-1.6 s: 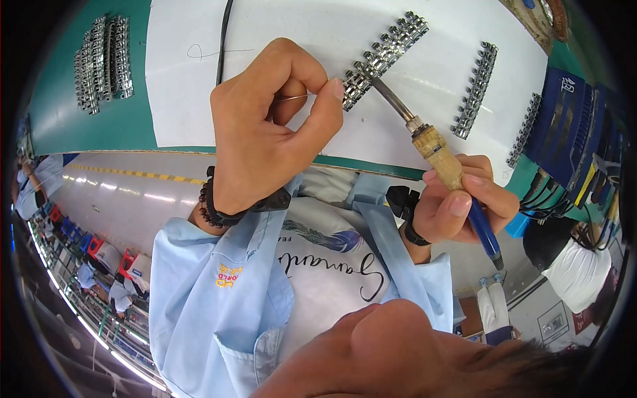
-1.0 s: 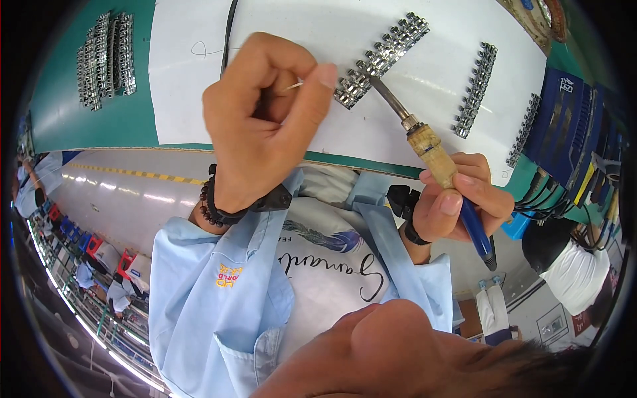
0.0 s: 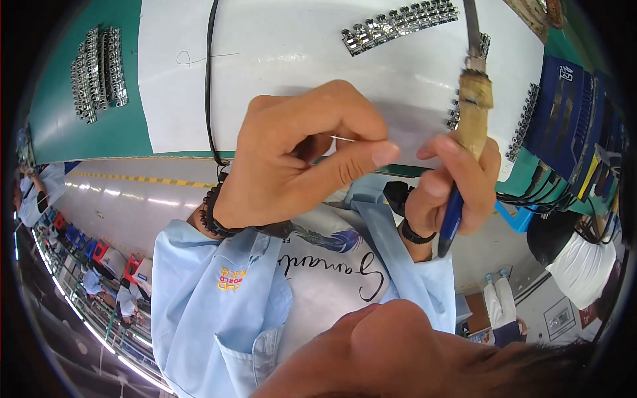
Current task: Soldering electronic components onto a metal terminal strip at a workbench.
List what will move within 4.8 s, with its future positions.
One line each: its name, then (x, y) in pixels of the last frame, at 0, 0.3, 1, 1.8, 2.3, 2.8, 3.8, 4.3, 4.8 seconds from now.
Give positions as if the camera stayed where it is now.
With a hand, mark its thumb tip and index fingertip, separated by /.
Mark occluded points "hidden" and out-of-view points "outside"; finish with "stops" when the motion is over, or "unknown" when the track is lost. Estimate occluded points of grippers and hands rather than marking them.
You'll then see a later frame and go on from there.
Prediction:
soldering iron with blue handle: (474, 114) (483, 115) (467, 134) (385, 96) (380, 95) (386, 103) (395, 96) (391, 116) (375, 102)
thin solder wire: (348, 139) (405, 147) (252, 53) (232, 44) (228, 45) (227, 45) (228, 46) (220, 51) (221, 49)
left hand: (373, 146)/(364, 140) (378, 151)/(367, 145) (238, 54)/(213, 81) (222, 46)/(198, 67) (214, 46)/(195, 70) (213, 45)/(194, 69) (215, 48)/(195, 71) (207, 51)/(187, 75) (211, 50)/(191, 71)
right hand: (432, 170)/(447, 136) (434, 154)/(449, 138) (436, 216)/(470, 173) (372, 168)/(393, 119) (361, 162)/(385, 117) (376, 176)/(396, 130) (394, 166)/(404, 116) (396, 190)/(410, 135) (371, 177)/(391, 123)

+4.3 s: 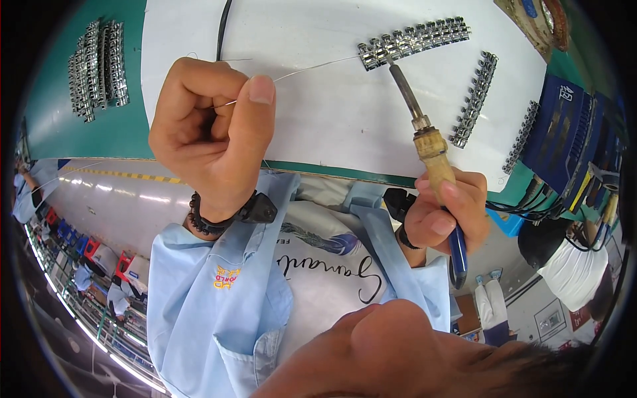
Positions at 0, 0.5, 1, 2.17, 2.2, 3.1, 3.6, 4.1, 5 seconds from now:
soldering iron with blue handle: (435, 161) (424, 149) (421, 150) (425, 150) (425, 150) (410, 154) (424, 164) (410, 152) (501, 191)
thin solder wire: (281, 78) (282, 76) hidden hidden hidden (283, 75) (281, 76) (284, 73) (369, 149)
right hand: (435, 225)/(448, 179) (418, 215)/(435, 168) (412, 217)/(428, 171) (425, 218)/(433, 165) (425, 219)/(434, 165) (404, 226)/(420, 174) (415, 240)/(430, 184) (408, 228)/(423, 173) (487, 257)/(508, 217)

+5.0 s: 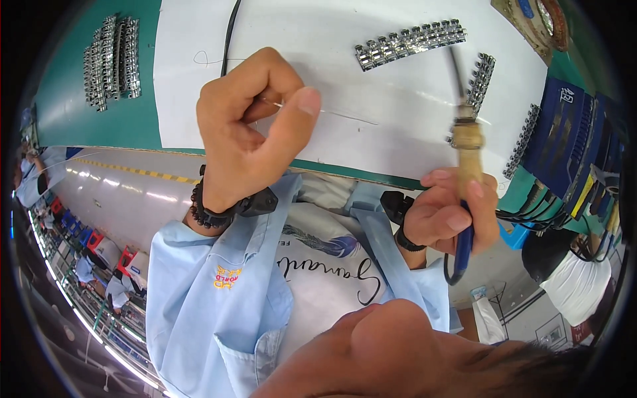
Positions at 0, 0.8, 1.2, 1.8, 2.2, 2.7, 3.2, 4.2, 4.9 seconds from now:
soldering iron with blue handle: (469, 154) (424, 140) (411, 134) (494, 161) (542, 170) (555, 166) (529, 396) (577, 287) (448, 125)
thin solder wire: (326, 111) (305, 54) (309, 64) (314, 80) (396, 70) (411, 60) (255, 63) (61, 164) (195, 114)
metal terminal strip: (409, 42) (409, 42) (409, 42) (409, 42) (409, 42) (412, 39) (378, 52) hidden hidden
metal terminal strip: (477, 93) (477, 93) (477, 93) (477, 93) (477, 93) (477, 93) (477, 93) (471, 104) (384, 82)
left hand: (308, 89)/(283, 103) (288, 36)/(266, 64) unknown
right hand: (459, 226)/(481, 184) (424, 206)/(435, 157) (412, 199)/(422, 150) (483, 233)/(502, 192) (529, 236)/(545, 200) (542, 227)/(557, 194) outside (487, 343)/(528, 301) (326, 171)/(368, 164)

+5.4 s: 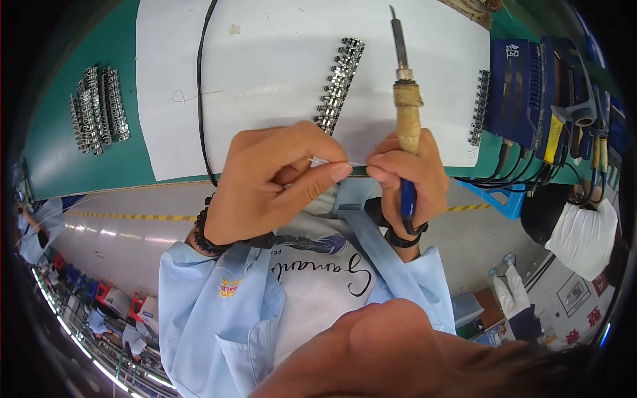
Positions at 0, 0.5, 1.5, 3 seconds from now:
soldering iron with blue handle: (408, 114) (484, 96) (445, 84) (461, 94)
thin solder wire: (354, 164) (340, 93) (313, 72) (351, 90)
left hand: (330, 164)/(320, 164) (326, 90)/(310, 95) (302, 73)/(282, 88) (333, 90)/(323, 92)
right hand: (359, 166)/(380, 151) (454, 134)/(461, 125) (462, 121)/(469, 95) (480, 131)/(485, 111)

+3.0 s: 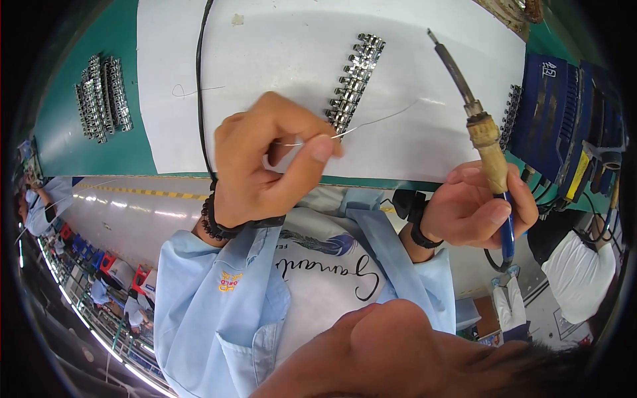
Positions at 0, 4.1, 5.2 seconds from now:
soldering iron with blue handle: (489, 147) (439, 100) (423, 119)
thin solder wire: (340, 135) (291, 89) hidden
metal terminal strip: (354, 84) (338, 84) (338, 84)
left hand: (315, 134)/(301, 138) (279, 94)/(262, 108) unknown
right hand: (500, 208)/(513, 174) (470, 135)/(476, 111) (442, 164)/(464, 138)

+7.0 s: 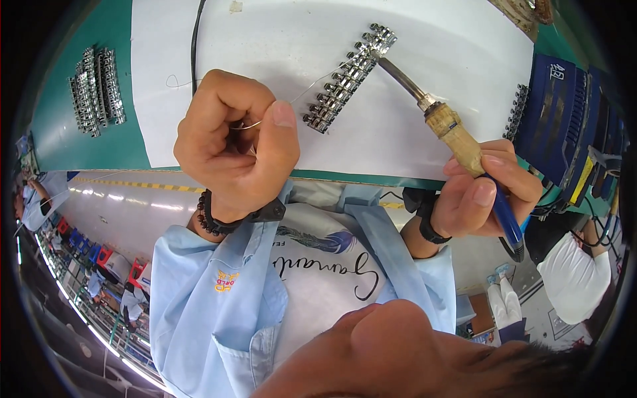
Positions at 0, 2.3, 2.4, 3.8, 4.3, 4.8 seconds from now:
soldering iron with blue handle: (456, 135) (455, 142) (456, 144) (436, 140) (429, 135) (434, 169)
thin solder wire: (300, 97) (295, 102) (295, 102) (300, 97) (300, 96) (300, 112)
left hand: (282, 100)/(264, 116) (282, 104)/(262, 122) (282, 105)/(263, 122) (287, 98)/(268, 116) (292, 98)/(273, 115) (288, 115)/(271, 131)
right hand: (489, 182)/(498, 157) (478, 187)/(495, 160) (479, 189)/(496, 162) (466, 185)/(482, 160) (461, 179)/(476, 151) (466, 221)/(482, 188)

